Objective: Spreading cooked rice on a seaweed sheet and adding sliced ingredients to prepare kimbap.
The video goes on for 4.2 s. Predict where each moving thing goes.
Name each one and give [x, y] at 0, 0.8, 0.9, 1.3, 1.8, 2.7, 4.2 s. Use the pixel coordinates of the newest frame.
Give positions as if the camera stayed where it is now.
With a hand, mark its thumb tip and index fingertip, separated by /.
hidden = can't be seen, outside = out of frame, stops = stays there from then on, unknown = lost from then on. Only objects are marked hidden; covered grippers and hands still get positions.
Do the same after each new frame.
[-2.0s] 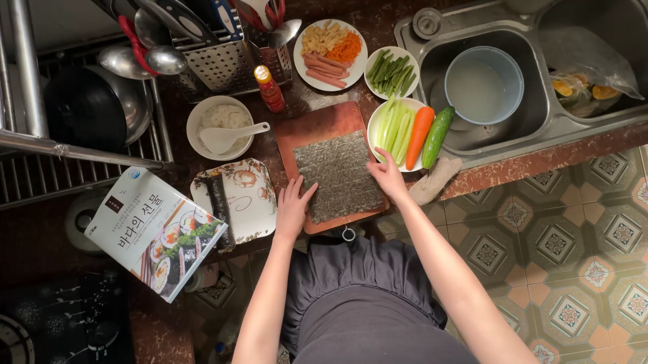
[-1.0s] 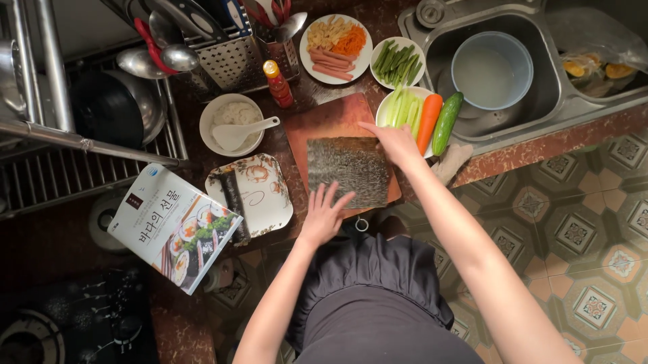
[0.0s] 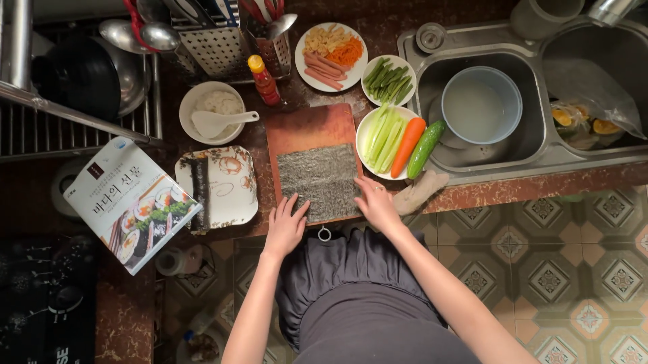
white plastic rice paddle: [220, 121] [220, 121] [220, 121] [220, 121] [221, 117] [226, 119] [312, 186]
left hand: [304, 218]/[308, 201] [290, 210]/[286, 192] [290, 210]/[286, 192] [286, 201]/[283, 180] [221, 138]/[209, 140] [230, 142]/[225, 122] [293, 217]/[285, 173]
right hand: [356, 200]/[357, 179] [361, 199]/[362, 182] [361, 199]/[363, 182] [323, 160]/[322, 139] [243, 120]/[235, 106] [241, 133]/[233, 120] [337, 201]/[326, 184]

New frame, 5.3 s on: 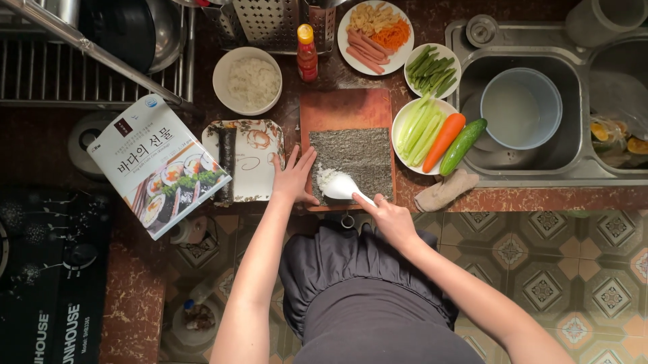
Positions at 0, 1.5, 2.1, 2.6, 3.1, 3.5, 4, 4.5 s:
white plastic rice paddle: [348, 189] [339, 186] [340, 192] [354, 189] [373, 192] [390, 187] [369, 208] [376, 204]
scoop of cooked white rice: [329, 182] [325, 186] [327, 187] [325, 184] [333, 186] [339, 186] [344, 186] [346, 187]
right hand: [380, 211]/[356, 191] [356, 195]/[346, 182] [357, 202]/[349, 189] [373, 201]/[363, 188] [390, 202]/[383, 188] [410, 198]/[402, 184] [392, 234]/[381, 209] [398, 223]/[389, 198]

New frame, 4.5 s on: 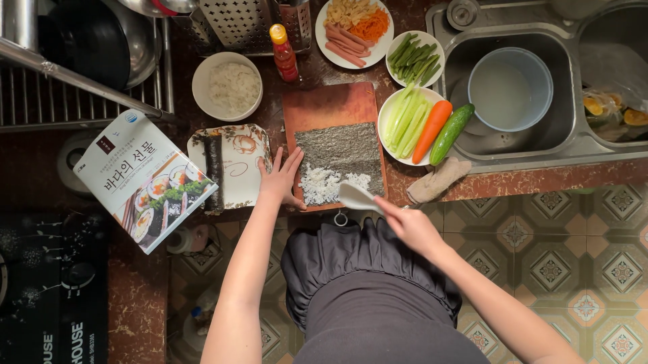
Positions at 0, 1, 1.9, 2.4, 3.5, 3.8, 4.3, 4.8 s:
white plastic rice paddle: [364, 200] [373, 179] [383, 199] [388, 185] [395, 188] [410, 173] [411, 169] [407, 178]
right hand: [389, 217]/[377, 192] [393, 198]/[387, 179] [413, 221]/[397, 199] [416, 209]/[402, 188] [414, 205]/[407, 187] [428, 191]/[425, 177] [427, 193]/[423, 179] [421, 199]/[422, 184]

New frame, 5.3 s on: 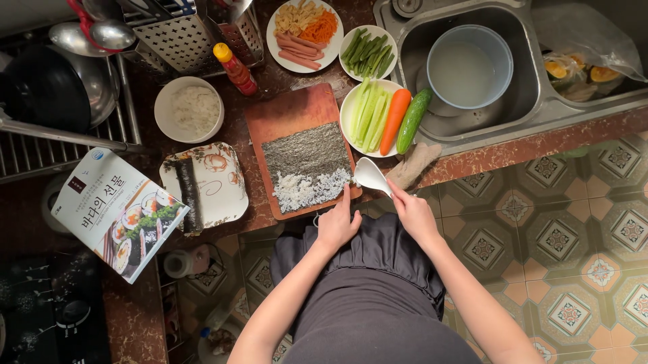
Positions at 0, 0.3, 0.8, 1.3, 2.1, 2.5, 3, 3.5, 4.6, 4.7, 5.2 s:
white plastic rice paddle: [376, 179] [377, 180] [377, 181] [376, 181] [379, 181] [380, 179] [392, 176] [388, 175] [367, 171] [361, 169] [297, 177]
left hand: [358, 215]/[342, 184] [352, 193]/[344, 181] [351, 188]/[341, 184] [350, 185]/[343, 186] [336, 180]/[332, 179] [340, 194]/[339, 179] [355, 191]/[352, 191] [344, 190]/[338, 174] [275, 207]/[265, 199] [279, 207]/[270, 200] [269, 198]/[265, 186]
right hand: [392, 196]/[389, 180] [394, 198]/[391, 182] [393, 198]/[390, 182] [393, 198]/[390, 182] [396, 200]/[394, 184] [396, 199]/[395, 184] [408, 197]/[409, 182] [404, 196]/[404, 181] [388, 181]/[381, 169] [383, 180]/[378, 167] [316, 192]/[307, 180]

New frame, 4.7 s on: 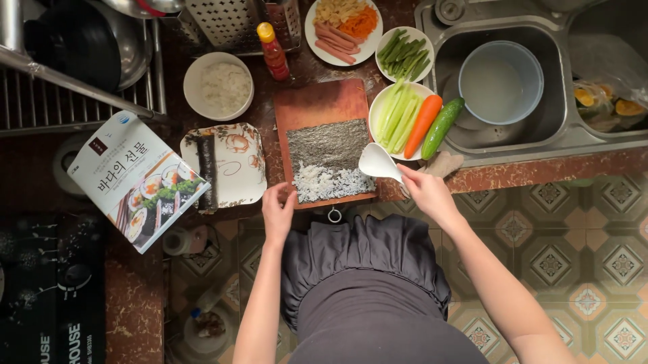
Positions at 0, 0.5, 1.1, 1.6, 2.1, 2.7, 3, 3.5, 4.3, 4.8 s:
white plastic rice paddle: [384, 166] [320, 165] [330, 171] [333, 164] [321, 171] [332, 166] [350, 159] [350, 173] [333, 182] [356, 167]
left hand: [295, 193]/[286, 184] [287, 182]/[285, 169] [289, 175]/[293, 163] [287, 173]/[295, 164] [292, 180]/[287, 170] [290, 188]/[285, 185] [317, 179]/[308, 169] [304, 178]/[301, 161] [302, 209]/[295, 156] [301, 208]/[295, 156]
right hand: [405, 179]/[401, 166] [336, 183]/[328, 169] [339, 177]/[353, 180] [348, 178]/[347, 174] [334, 184]/[331, 179] [345, 180]/[341, 175] [363, 177]/[358, 170] [367, 188]/[361, 180] [345, 189]/[357, 190] [372, 176]/[377, 175]

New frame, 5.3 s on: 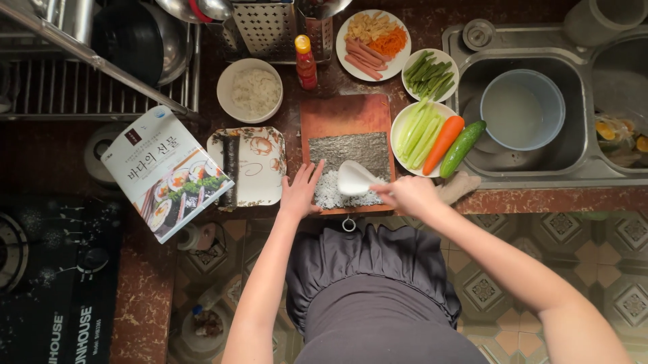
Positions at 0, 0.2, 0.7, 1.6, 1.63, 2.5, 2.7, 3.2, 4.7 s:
white plastic rice paddle: [361, 180] [369, 191] [397, 184] [405, 156] [405, 157] [374, 135] [316, 110] [267, 87] [263, 101]
left hand: [318, 213]/[322, 161] [317, 214]/[322, 162] [319, 214]/[322, 162] [331, 216]/[341, 165] [333, 215]/[342, 166] [327, 166]/[314, 141] [270, 139]/[250, 130] [244, 119]/[242, 127] [237, 117]/[240, 122]
right hand: [383, 197]/[375, 188] [390, 206]/[383, 198] [415, 197]/[407, 190] [418, 181]/[413, 170] [418, 182]/[413, 171] [391, 160]/[390, 138] [337, 126]/[331, 108] [291, 102]/[276, 86] [278, 107]/[267, 95]

